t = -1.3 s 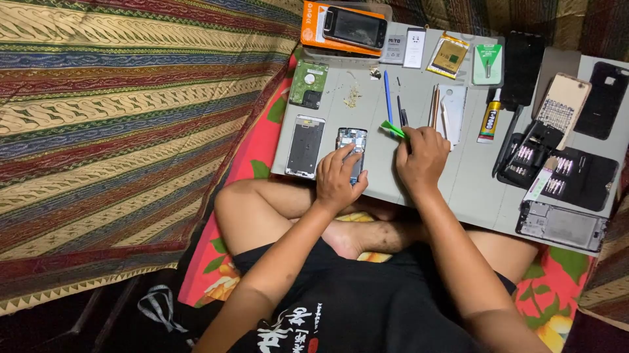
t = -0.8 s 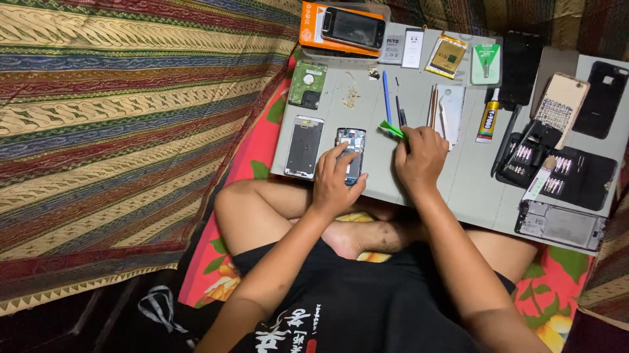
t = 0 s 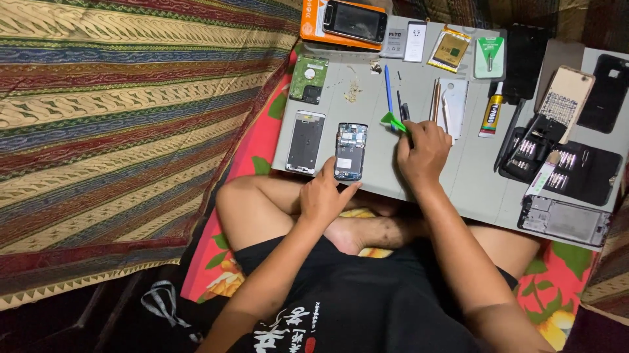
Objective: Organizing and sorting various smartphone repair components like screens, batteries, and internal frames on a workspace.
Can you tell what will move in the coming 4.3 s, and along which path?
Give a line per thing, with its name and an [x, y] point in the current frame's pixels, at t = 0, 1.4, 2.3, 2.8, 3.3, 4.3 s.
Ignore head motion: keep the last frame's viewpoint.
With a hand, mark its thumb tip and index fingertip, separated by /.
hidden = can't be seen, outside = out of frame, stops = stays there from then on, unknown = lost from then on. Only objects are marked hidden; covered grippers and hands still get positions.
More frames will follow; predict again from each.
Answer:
green plastic pry tool: [393, 122] [343, 160] [377, 135] [375, 146] [385, 141] [368, 30]
dark blue opened phone chassis: [350, 152] [351, 149] [351, 149] [365, 151] [381, 153] [379, 153]
left hand: [356, 187]/[333, 159] [356, 183]/[335, 160] [359, 178]/[335, 156] [369, 183]/[348, 156] [347, 147]/[341, 138] [321, 10]/[315, 34]
right hand: [405, 132]/[403, 124] [368, 171]/[354, 162] [388, 153]/[390, 141] [382, 155]/[387, 139] [386, 148]/[400, 130] [363, 48]/[376, 28]

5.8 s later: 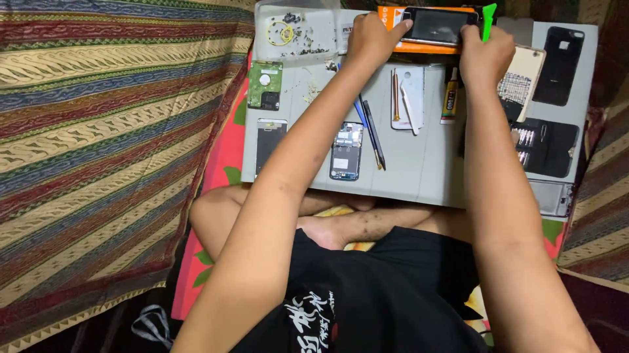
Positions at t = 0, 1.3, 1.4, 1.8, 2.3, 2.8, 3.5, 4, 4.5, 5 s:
green plastic pry tool: [487, 22] [322, 75] [314, 81] [293, 113] [286, 124] [303, 119] [492, 91] [472, 88] [390, 77] [362, 69]
silver-edged phone screen panel: [269, 144] [269, 144] [269, 144] [269, 144] [269, 144] [262, 152] [432, 113] [431, 113] [439, 110] [439, 110]
hard drive with green circuit board: [264, 85] [266, 89] [262, 93] [268, 156] [267, 158] [271, 156] [428, 113] [429, 111] [435, 162] [435, 162]
orange box with black smartphone: [430, 28] [426, 41] stops
left hand: [407, 23]/[382, 30] [284, 100]/[248, 77] [282, 103]/[245, 81] [291, 169]/[256, 146] [293, 171]/[258, 146] [298, 170]/[262, 144] [268, 43]/[254, 49] [336, 78]/[334, 64] [330, 72]/[330, 68] [291, 39]/[294, 39]
right hand: [470, 26]/[473, 41] [320, 87]/[327, 78] [312, 92]/[322, 90] [297, 122]/[300, 119] [292, 134]/[294, 127] [294, 136]/[304, 120] [460, 104]/[474, 90] [459, 100]/[480, 90] [390, 90]/[396, 79] [368, 81]/[374, 75]

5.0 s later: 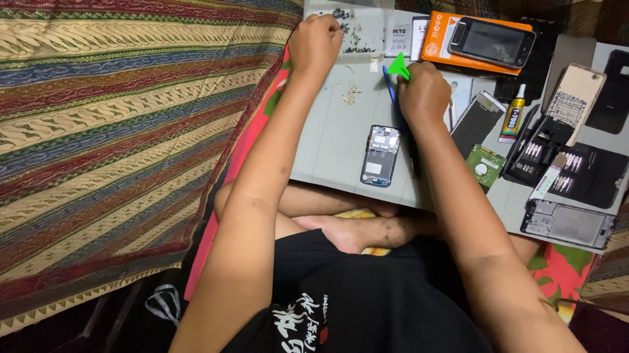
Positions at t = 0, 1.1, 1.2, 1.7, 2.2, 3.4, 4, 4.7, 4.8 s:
green plastic pry tool: [399, 68] [476, 96] [509, 105] [480, 145] [516, 122] [504, 87] [479, 109] [472, 150] [466, 153]
silver-edged phone screen panel: [477, 122] [456, 138] [469, 124] [472, 124] [474, 125] [425, 126] [327, 149] stops
hard drive with green circuit board: [483, 168] [483, 168] [483, 168] [474, 175] [480, 151] [438, 107] [333, 137] stops
left hand: [331, 31]/[335, 31] [395, 77]/[392, 74] [425, 107]/[422, 102] [452, 122]/[438, 127] [450, 122]/[439, 130] [413, 121]/[414, 110] [318, 151]/[316, 142] [318, 151]/[310, 138] [321, 149]/[308, 132]
right hand: [404, 80]/[410, 75] [477, 117]/[464, 91] [502, 121]/[491, 111] [471, 163]/[492, 149] [489, 142]/[500, 135] [492, 96]/[499, 90] [493, 130]/[492, 117] [472, 165]/[482, 159] [465, 168]/[479, 166]

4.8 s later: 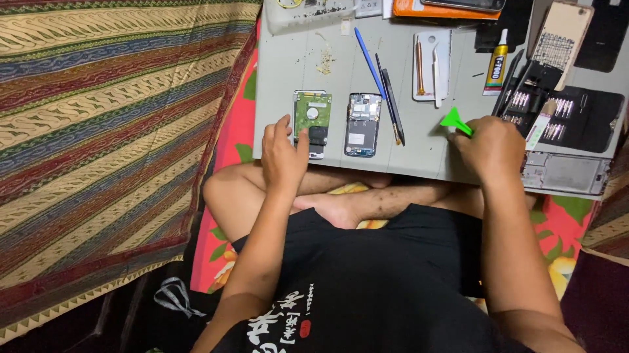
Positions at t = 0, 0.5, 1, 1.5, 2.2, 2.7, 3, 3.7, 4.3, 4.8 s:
green plastic pry tool: [455, 121] [418, 117] [309, 118] [381, 91] [456, 91] [399, 95] [307, 117] [452, 131] [421, 155] [313, 127]
hard drive with green circuit board: [313, 118] [309, 117] [269, 105] [270, 113] [275, 107] [273, 114] stops
left hand: [303, 133]/[287, 117] [326, 134]/[291, 109] [287, 116]/[257, 107] [291, 127]/[255, 106] [295, 119]/[274, 102] [322, 169]/[297, 130] [324, 165]/[296, 130] [332, 161]/[305, 124] stops
right hand: [455, 136]/[469, 133] [417, 128]/[424, 122] [324, 125]/[324, 117] [384, 105]/[384, 91] [458, 106]/[458, 97] [401, 104]/[412, 96] [320, 122]/[325, 116] [442, 148]/[444, 137] [428, 155]/[434, 150] [322, 131]/[330, 121]

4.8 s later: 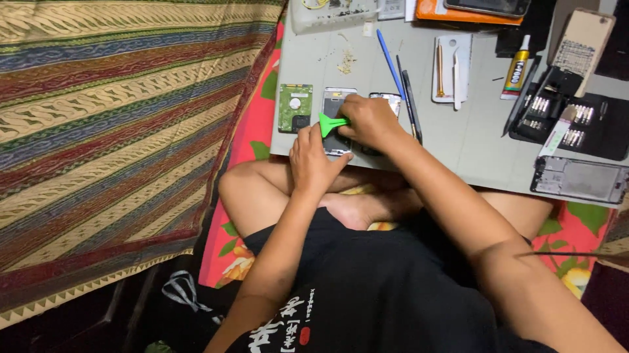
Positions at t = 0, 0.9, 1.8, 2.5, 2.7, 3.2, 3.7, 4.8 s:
green plastic pry tool: [330, 124] [361, 28] [366, 26] [391, 20] [389, 18] [377, 36] [392, 12] [436, 34]
left hand: [348, 160]/[321, 123] [350, 155]/[320, 121] [349, 154]/[321, 120] [349, 156]/[323, 117] [352, 105]/[337, 85] [357, 56]/[357, 53] [326, 50]/[327, 43] [342, 32]/[346, 23]
right hand: [339, 128]/[347, 118] [372, 37]/[380, 25] [385, 37]/[379, 24] [378, 34]/[375, 41] [380, 37]/[375, 45] [371, 48]/[367, 44] [394, 27]/[400, 17] [438, 50]/[439, 48]

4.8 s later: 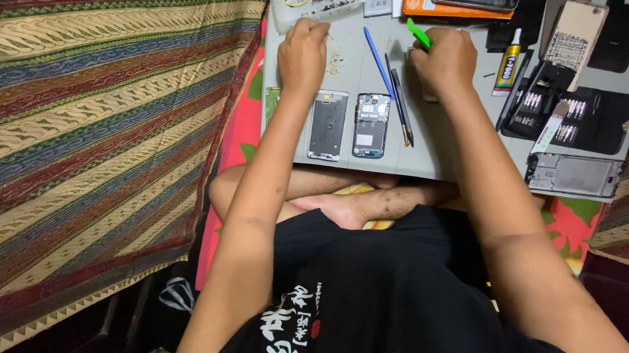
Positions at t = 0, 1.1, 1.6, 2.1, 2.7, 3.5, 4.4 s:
green plastic pry tool: [419, 34] [376, 41] [406, 28] [409, 33] [395, 49] [420, 38] [417, 41]
blue spudger: [379, 63] [382, 31] hidden hidden [414, 36] hidden [428, 36]
black tool with gold tip: [404, 108] hidden hidden hidden hidden [429, 123] [429, 127]
left hand: [322, 36]/[326, 26] [342, 48]/[340, 42] [375, 66]/[375, 64] [384, 45]/[380, 48] [377, 50]/[378, 41] [370, 48]/[371, 48] [367, 39]/[365, 39]
right hand: [421, 50]/[423, 48] [388, 60]/[393, 46] [416, 53]/[422, 37] [414, 52]/[421, 46] [409, 65]/[415, 61] [425, 52]/[430, 49] [423, 56]/[426, 48]

